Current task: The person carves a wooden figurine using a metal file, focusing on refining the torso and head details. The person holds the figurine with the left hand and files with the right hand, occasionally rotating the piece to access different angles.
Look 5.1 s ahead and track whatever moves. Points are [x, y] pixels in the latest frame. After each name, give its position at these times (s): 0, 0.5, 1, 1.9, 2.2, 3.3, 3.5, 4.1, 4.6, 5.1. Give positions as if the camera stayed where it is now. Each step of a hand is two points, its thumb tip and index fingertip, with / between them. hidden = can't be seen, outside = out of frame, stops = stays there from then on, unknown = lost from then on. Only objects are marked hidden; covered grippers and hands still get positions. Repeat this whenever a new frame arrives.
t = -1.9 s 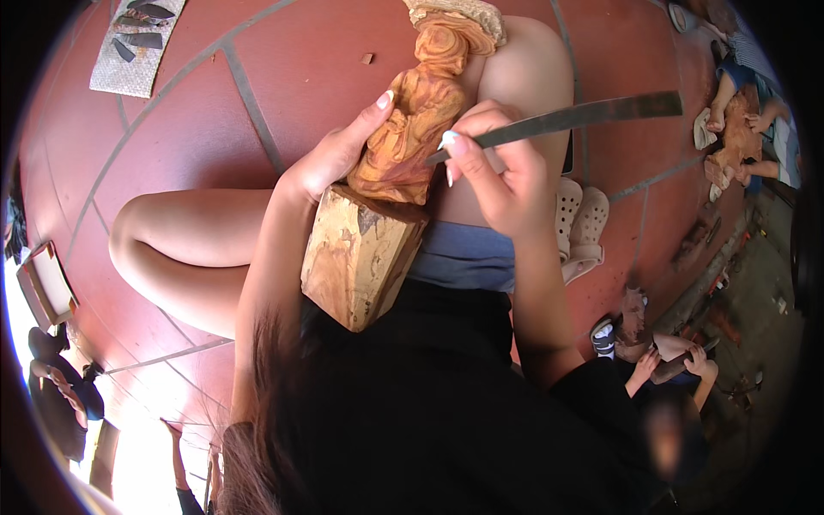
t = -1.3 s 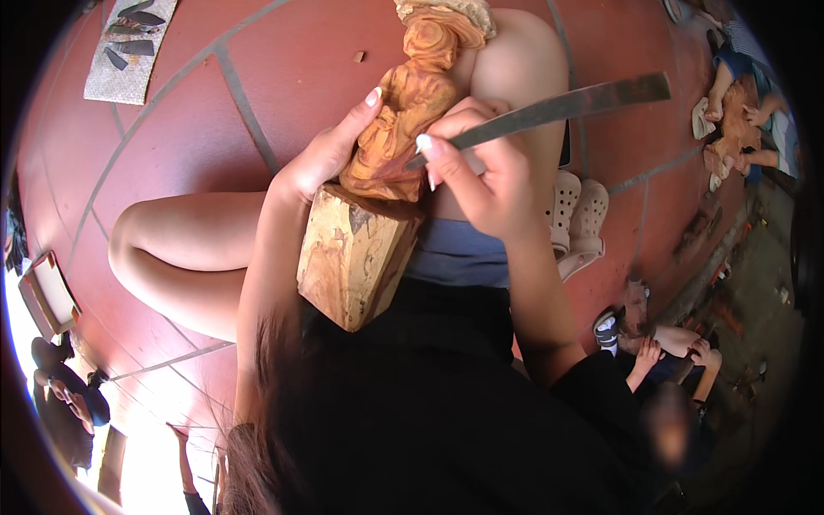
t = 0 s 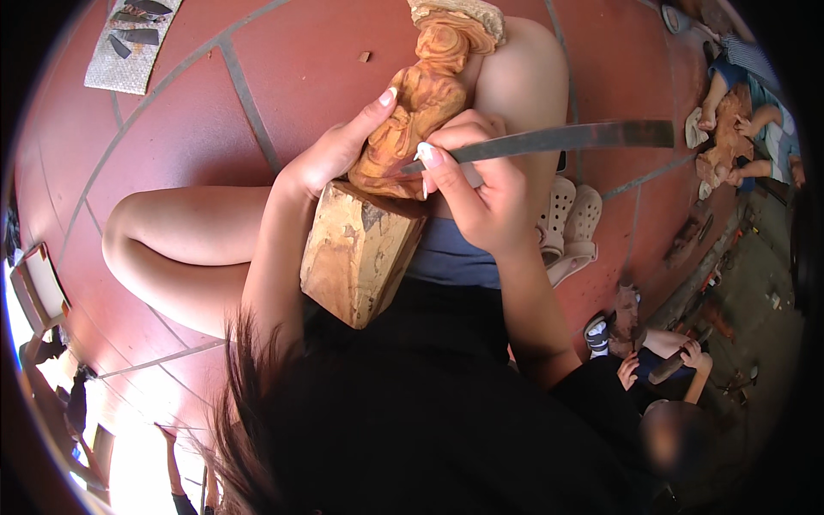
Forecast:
carved wooden figurine: [394, 157] [393, 156] [392, 158] [393, 159] [394, 159] [394, 158] [390, 157] [403, 164] [412, 173] [411, 170]
long flat metal file: [541, 139] [536, 130] [542, 131] [549, 117] [548, 119] [543, 117] [539, 115] [535, 109] [528, 117] [530, 114]
right hand: [427, 153]/[428, 158] [441, 146]/[439, 152] [445, 147]/[441, 151] [447, 142]/[447, 147] [440, 145]/[439, 149] [448, 142]/[444, 147] [440, 141]/[438, 148] [450, 143]/[447, 154] [455, 155]/[452, 166] [463, 145]/[460, 159]

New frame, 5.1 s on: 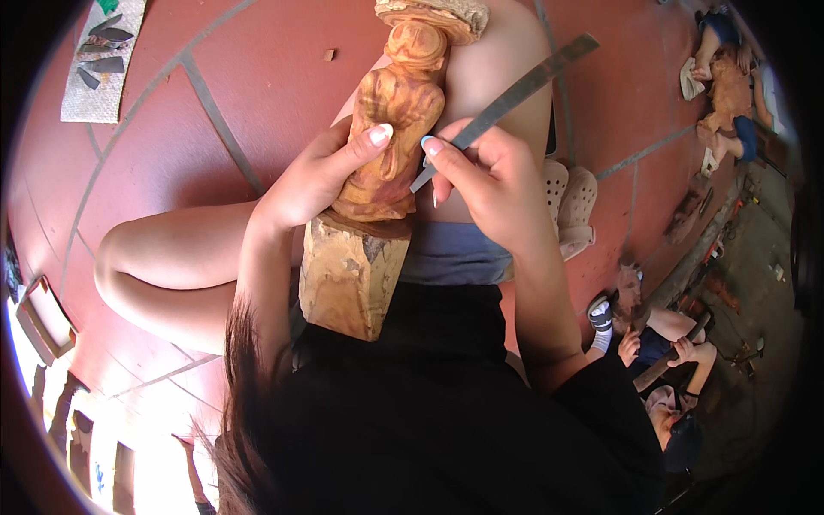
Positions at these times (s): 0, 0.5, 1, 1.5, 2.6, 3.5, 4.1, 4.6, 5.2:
carved wooden figurine: [380, 175] [373, 177] [216, 167] [204, 205] [224, 141] [232, 131] [227, 126] [239, 126] [253, 159]
long flat metal file: [503, 103] [512, 112] [573, 209] [477, 278] [448, 285] [456, 287] [436, 286] [450, 289] [598, 203]
left hand: [385, 124]/[398, 131] [358, 136]/[380, 119] [201, 281]/[230, 117] [254, 309]/[219, 155] [273, 231]/[235, 101] [271, 219]/[248, 97] [264, 212]/[245, 98] [279, 213]/[250, 90] [138, 171]/[247, 76]
right hand: [430, 145]/[429, 160] [447, 149]/[445, 157] [427, 200]/[416, 165] [313, 213]/[323, 184] [347, 201]/[353, 182] [344, 187]/[360, 168] [345, 194]/[352, 172] [363, 197]/[365, 178] [508, 193]/[489, 170]

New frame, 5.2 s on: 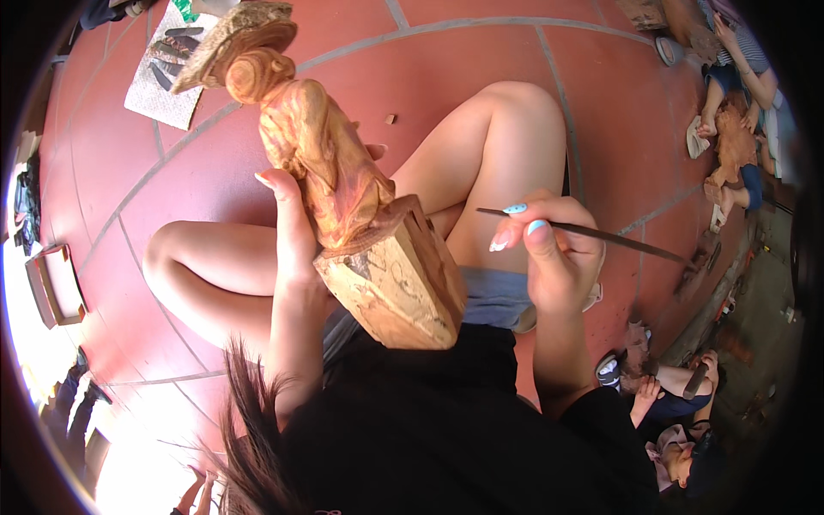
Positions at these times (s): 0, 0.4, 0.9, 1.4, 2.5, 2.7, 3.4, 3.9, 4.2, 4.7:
carved wooden figurine: [342, 191] [388, 228] [397, 233] [397, 232] [426, 221] [427, 221] [433, 218] [450, 203] [451, 214] [449, 222]
long flat metal file: [586, 232] [522, 221] [534, 216] [534, 226] [542, 191] [539, 187] [543, 164] [565, 186] [550, 187] [546, 186]
left hand: [250, 172]/[340, 125] [341, 227]/[402, 195] [430, 268]/[407, 198] [406, 292]/[397, 193] [440, 293]/[409, 175] [442, 291]/[410, 174] [444, 279]/[421, 171] [467, 189]/[452, 147] [471, 192]/[459, 166] [474, 196]/[462, 175]
right hand: [528, 228]/[518, 212] [494, 216]/[459, 215] [513, 211]/[481, 216] [482, 231]/[467, 226] [462, 238]/[466, 239] [461, 237]/[466, 240] [474, 208]/[474, 214] [501, 218]/[494, 212] [480, 224]/[494, 202] [481, 226]/[496, 204]

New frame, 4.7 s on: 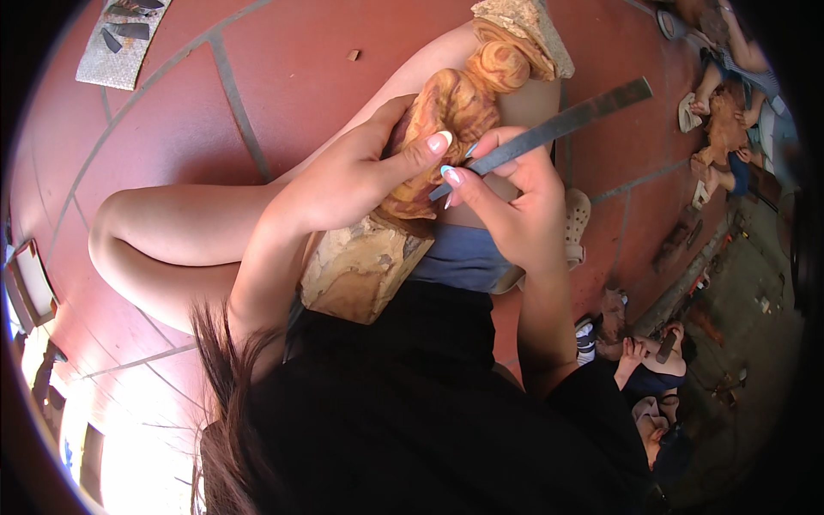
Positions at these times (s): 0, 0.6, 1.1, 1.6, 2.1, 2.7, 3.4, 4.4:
carved wooden figurine: [418, 170] [409, 158] [358, 158] [356, 158] [359, 159] stops
long flat metal file: [542, 133] [567, 165] [495, 258] [471, 274] [472, 285] [470, 295] [474, 294] [455, 322]
left hand: [451, 137]/[436, 115] [428, 120]/[416, 104] [348, 103]/[362, 105] [343, 106]/[362, 107] [348, 103]/[363, 107] [357, 108]/[366, 110] stops
right hand: [458, 176]/[479, 150] [494, 175]/[524, 158] [428, 212]/[433, 186] [413, 220]/[423, 199] [412, 228]/[418, 203] [410, 242]/[415, 217] [406, 237]/[416, 215] [399, 254]/[408, 236]

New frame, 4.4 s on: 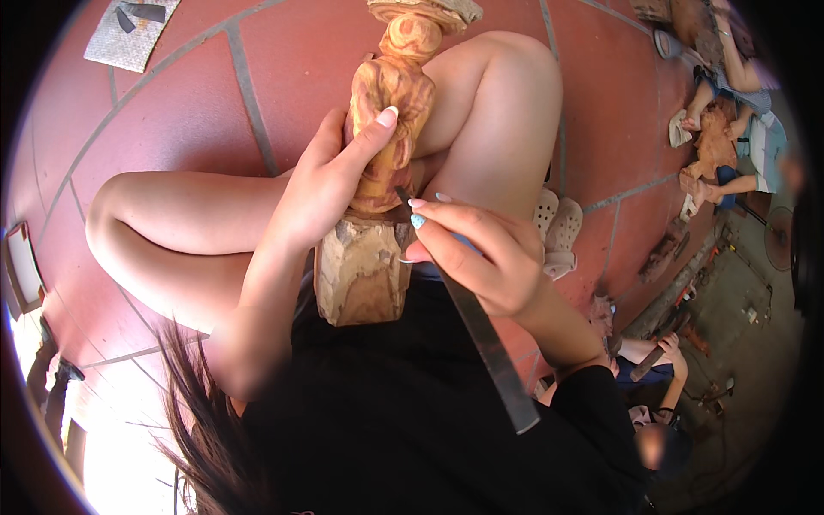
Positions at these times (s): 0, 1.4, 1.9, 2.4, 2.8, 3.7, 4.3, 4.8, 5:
long flat metal file: [470, 309] [591, 182] [546, 239] [602, 206] [552, 228] [499, 250] [479, 269] [487, 275] [503, 263]
left hand: [389, 110]/[385, 114] [349, 96]/[389, 89] [339, 83]/[395, 79] [328, 85]/[386, 78] [325, 95]/[377, 89] [341, 116]/[394, 109] [346, 119]/[401, 119] [363, 116]/[399, 111] [370, 115]/[404, 112]
right hand: [416, 245]/[429, 227] [578, 224]/[573, 184] [491, 293]/[463, 235] [652, 237]/[540, 150] [498, 203]/[486, 162] [436, 187]/[440, 175] [432, 200]/[436, 189] [436, 213]/[441, 203] [446, 203]/[455, 192]

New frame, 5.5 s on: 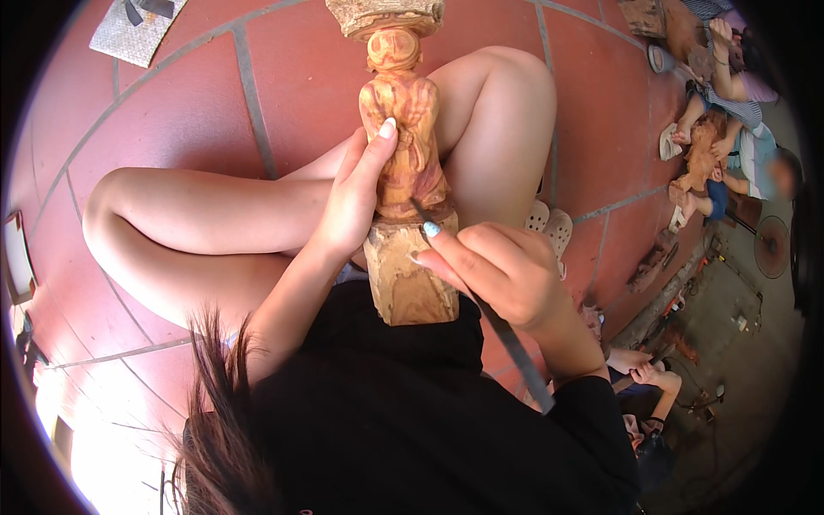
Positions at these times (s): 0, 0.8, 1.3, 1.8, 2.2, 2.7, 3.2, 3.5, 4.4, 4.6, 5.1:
long flat metal file: [487, 308] [518, 284] [479, 312] [487, 303] [478, 320] [491, 307] [507, 306] [496, 311] [480, 322] [510, 302] [503, 312]
left hand: [385, 117]/[408, 119] [392, 128]/[418, 120] [388, 123]/[412, 117] [395, 126]/[414, 120] [395, 122]/[411, 117] [403, 126]/[418, 119] [407, 127]/[416, 118] [409, 126]/[418, 119] [405, 128]/[417, 122] stops
right hand: [434, 257]/[440, 236] [468, 235]/[473, 202] [441, 255]/[438, 230] [451, 244]/[451, 219] [443, 256]/[439, 235] [453, 246]/[454, 220] [461, 239]/[460, 218] [455, 254]/[457, 226] [445, 261]/[446, 237] [455, 244]/[455, 223] [455, 255]/[454, 232]

